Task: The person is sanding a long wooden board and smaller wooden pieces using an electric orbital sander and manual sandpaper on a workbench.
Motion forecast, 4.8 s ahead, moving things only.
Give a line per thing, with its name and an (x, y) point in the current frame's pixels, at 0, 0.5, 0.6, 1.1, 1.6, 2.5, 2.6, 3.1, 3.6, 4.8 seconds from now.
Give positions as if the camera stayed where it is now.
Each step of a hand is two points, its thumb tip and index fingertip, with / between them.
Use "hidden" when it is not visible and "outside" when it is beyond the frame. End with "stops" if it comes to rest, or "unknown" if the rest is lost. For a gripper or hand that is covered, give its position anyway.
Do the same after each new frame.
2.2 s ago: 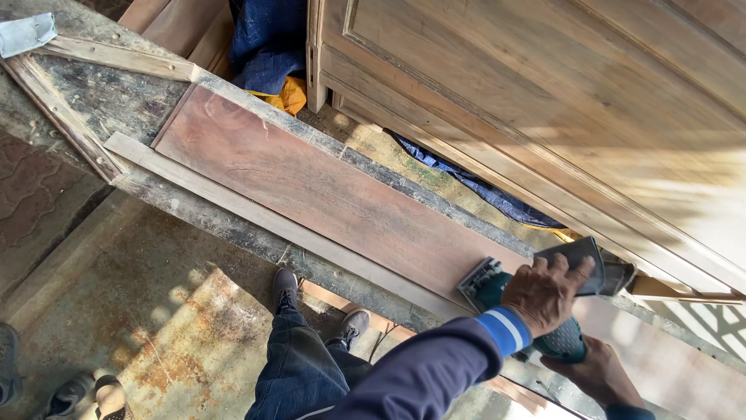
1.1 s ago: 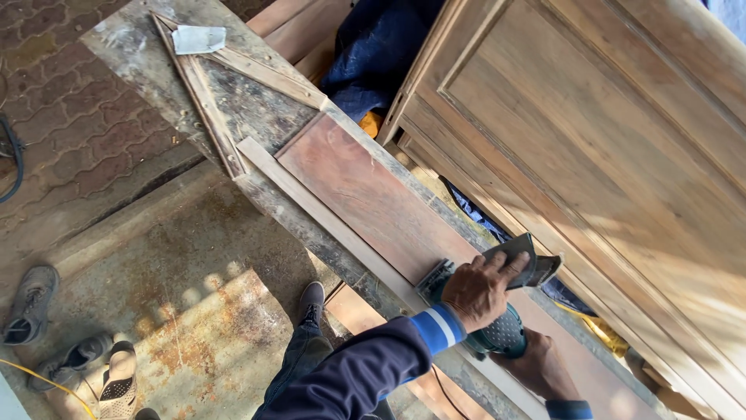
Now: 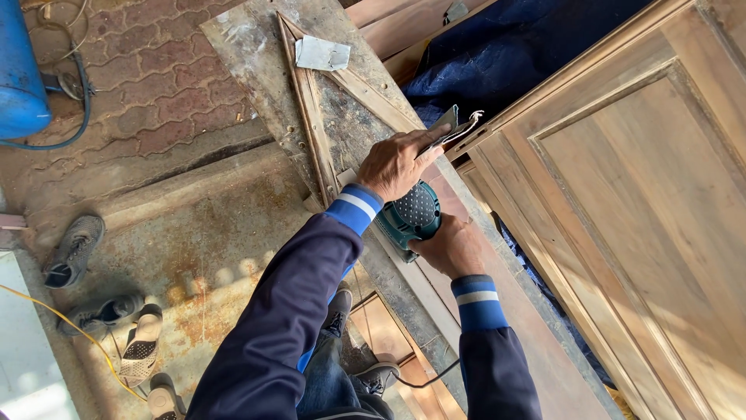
teal electric orbital sander: (408, 216) (442, 259) (458, 281) (517, 335) (443, 253) (517, 274) (524, 288) (513, 250) (591, 380) outside
folded blue-gray sandpaper sheet: (441, 128) (480, 179) (495, 200) (569, 275) (477, 169) (572, 205) (580, 222) (560, 189) (657, 324) outside
worn brown sandpaper piece: (463, 127) (506, 185) (525, 208) (608, 292) (504, 175) (607, 218) (618, 236) (581, 187) (666, 330) outside
left hand: (439, 150)/(447, 127) (477, 205)/(489, 172) (488, 228)/(507, 192) (562, 306)/(585, 272) (468, 201)/(485, 166) (559, 234)/(588, 200) (569, 253)/(599, 217) (561, 205)/(566, 190) (649, 346)/(650, 321) outside
right hand: (412, 244)/(427, 229) (440, 289)/(458, 278) (458, 308)/(476, 300) (517, 367)/(528, 365) (444, 282)/(460, 273) (515, 303)/(528, 307) (518, 316)/(535, 321) (504, 281)/(508, 271) (578, 400)/(588, 399) outside

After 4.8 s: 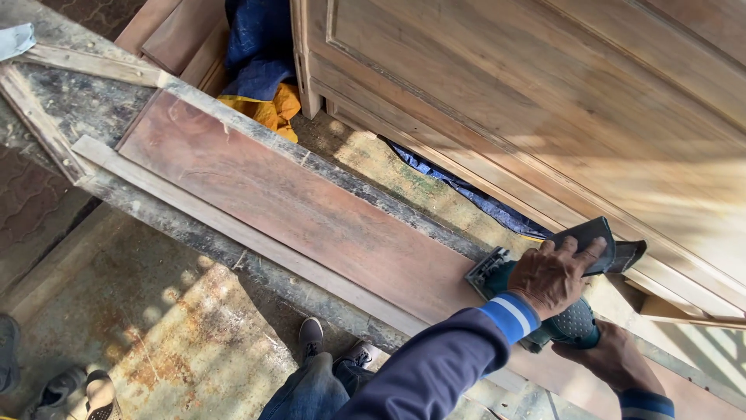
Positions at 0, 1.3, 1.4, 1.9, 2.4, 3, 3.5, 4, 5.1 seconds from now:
teal electric orbital sander: (545, 313) (443, 302) (478, 325) (626, 417) (588, 396) (421, 323) (484, 357) (526, 379) (492, 360)
folded blue-gray sandpaper sheet: (585, 245) (461, 222) (499, 245) (667, 358) (618, 332) (427, 241) (496, 277) (555, 315) (506, 279)
worn brown sandpaper piece: (626, 254) (474, 224) (514, 251) (715, 377) (662, 346) (444, 241) (525, 284) (592, 326) (517, 282)
left hand: (582, 270)/(603, 241) (461, 246)/(462, 219) (497, 271)/(503, 242) (658, 386)/(687, 354) (611, 361)/(639, 330) (430, 264)/(431, 236) (495, 305)/(509, 272) (552, 351)/(572, 313) (511, 304)/(506, 276)
right hand: (556, 348)/(568, 337) (445, 328)/(457, 312) (481, 354)/(491, 333) outside outside/(606, 409) (430, 350)/(442, 330) (495, 389)/(499, 365) (536, 412)/(545, 391) (496, 384)/(508, 364)

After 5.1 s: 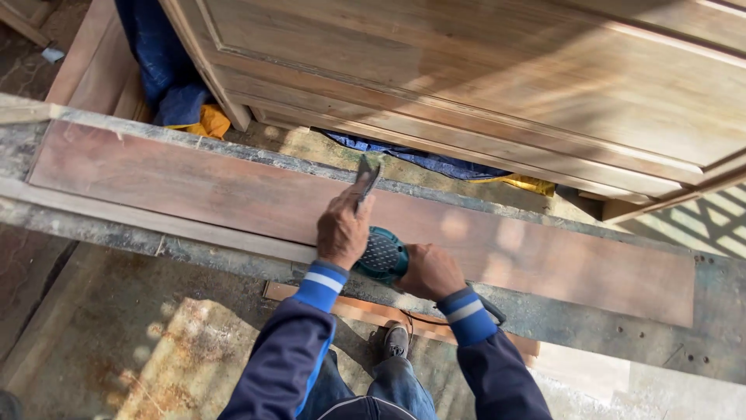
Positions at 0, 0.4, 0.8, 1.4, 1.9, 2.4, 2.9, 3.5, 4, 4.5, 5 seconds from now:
teal electric orbital sander: (379, 254) (522, 271) (547, 257) (397, 205) (368, 215) (372, 249) (403, 257) (412, 252) (322, 241) (445, 227) (446, 204)
folded blue-gray sandpaper sheet: (362, 177) (527, 198) (550, 190) (369, 128) (340, 138) (344, 175) (377, 183) (390, 180) (284, 165) (434, 145) (426, 134)
worn brown sandpaper piece: (373, 177) (561, 197) (587, 185) (389, 120) (356, 129) (362, 169) (399, 176) (412, 171) (299, 158) (458, 138) (449, 122)
left hand: (370, 196)/(366, 177) (535, 227)/(539, 189) (557, 213)/(564, 180) (384, 145)/(376, 119) (350, 157)/(341, 130) (356, 195)/(346, 165) (389, 207)/(379, 171) (404, 204)/(392, 172) (300, 183)/(292, 160) (441, 170)/(440, 134) (439, 157)/(433, 125)
right hand: (394, 277)/(405, 260) (539, 299)/(547, 281) (570, 286)/(580, 268) (418, 222)/(424, 205) (389, 235)/(392, 218) (393, 269)/(396, 249) (426, 277)/(430, 255) (438, 272)/(444, 250) (342, 262)/(349, 239) (461, 247)/(467, 233) (456, 215)/(455, 196)

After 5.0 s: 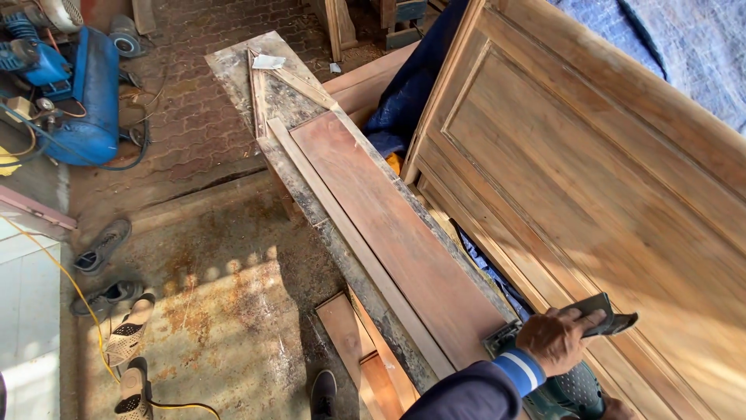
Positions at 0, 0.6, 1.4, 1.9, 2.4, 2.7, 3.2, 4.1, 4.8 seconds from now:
teal electric orbital sander: (557, 385) (452, 266) (341, 141) (298, 88) (315, 112) (344, 153) (399, 220) (285, 111) (351, 203)
folded blue-gray sandpaper sheet: (589, 314) (470, 197) (365, 92) (319, 48) (341, 64) (370, 100) (423, 158) (308, 68) (377, 145)
worn brown sandpaper piece: (621, 322) (491, 200) (376, 92) (328, 44) (350, 64) (383, 100) (440, 158) (317, 64) (389, 144)
left hand: (589, 342)/(602, 312) (469, 221)/(478, 194) (360, 108)/(370, 93) (315, 53)/(323, 50) (337, 74)/(345, 66) (369, 111)/(376, 102) (419, 178)/(428, 156) (303, 73)/(308, 81) (374, 160)/(381, 148)
right hand: (554, 402)/(562, 384) (469, 300)/(479, 299) (350, 170)/(365, 169) (311, 122)/(327, 122) (327, 142)/(340, 143) (350, 179)/(365, 180) (410, 259)/(425, 258) (300, 142)/(314, 141) (361, 238)/(378, 231)

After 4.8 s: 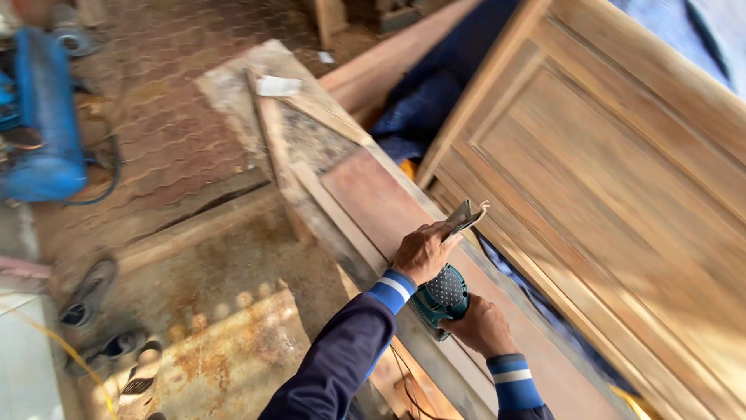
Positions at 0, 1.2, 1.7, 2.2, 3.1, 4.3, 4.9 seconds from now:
teal electric orbital sander: (439, 296) outside outside outside outside stops
folded blue-gray sandpaper sheet: (458, 217) outside outside outside (386, 236) (385, 226) (391, 224)
worn brown sandpaper piece: (474, 217) outside outside outside (544, 395) outside (533, 342)
left hand: (458, 237)/(462, 220) outside outside outside (381, 254)/(397, 231) (379, 247)/(396, 235) (404, 216)/(418, 208)
right hand: (442, 324)/(457, 309) outside outside outside (533, 415)/(541, 406) outside (524, 354)/(541, 350)

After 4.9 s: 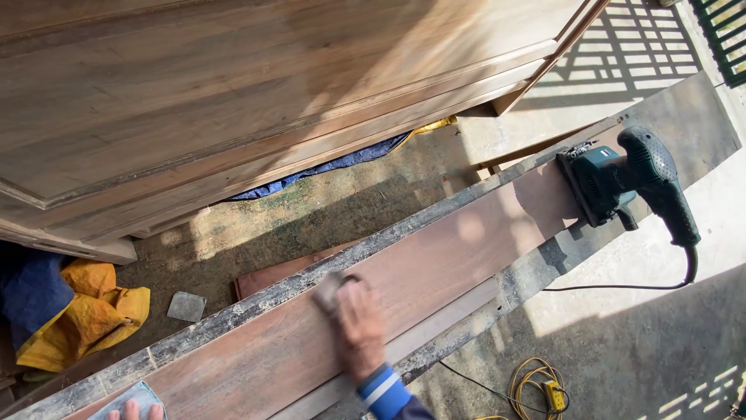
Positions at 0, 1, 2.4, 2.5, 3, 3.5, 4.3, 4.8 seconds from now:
folded blue-gray sandpaper sheet: (128, 405) outside outside outside outside outside outside outside
worn brown sandpaper piece: (335, 292) (243, 353) (359, 259) (279, 331) (271, 333) (255, 338) (256, 327) (226, 344)
left hand: (123, 376)/(114, 354) outside/(152, 414) outside/(154, 411) outside/(156, 408) outside/(152, 415) outside/(152, 410) outside outside
right hand: (344, 305)/(343, 289) (269, 372)/(245, 349) (363, 282)/(363, 261) (318, 327)/(302, 309) (311, 329)/(294, 309) (290, 359)/(264, 335) (265, 348)/(259, 327) (228, 363)/(232, 353)

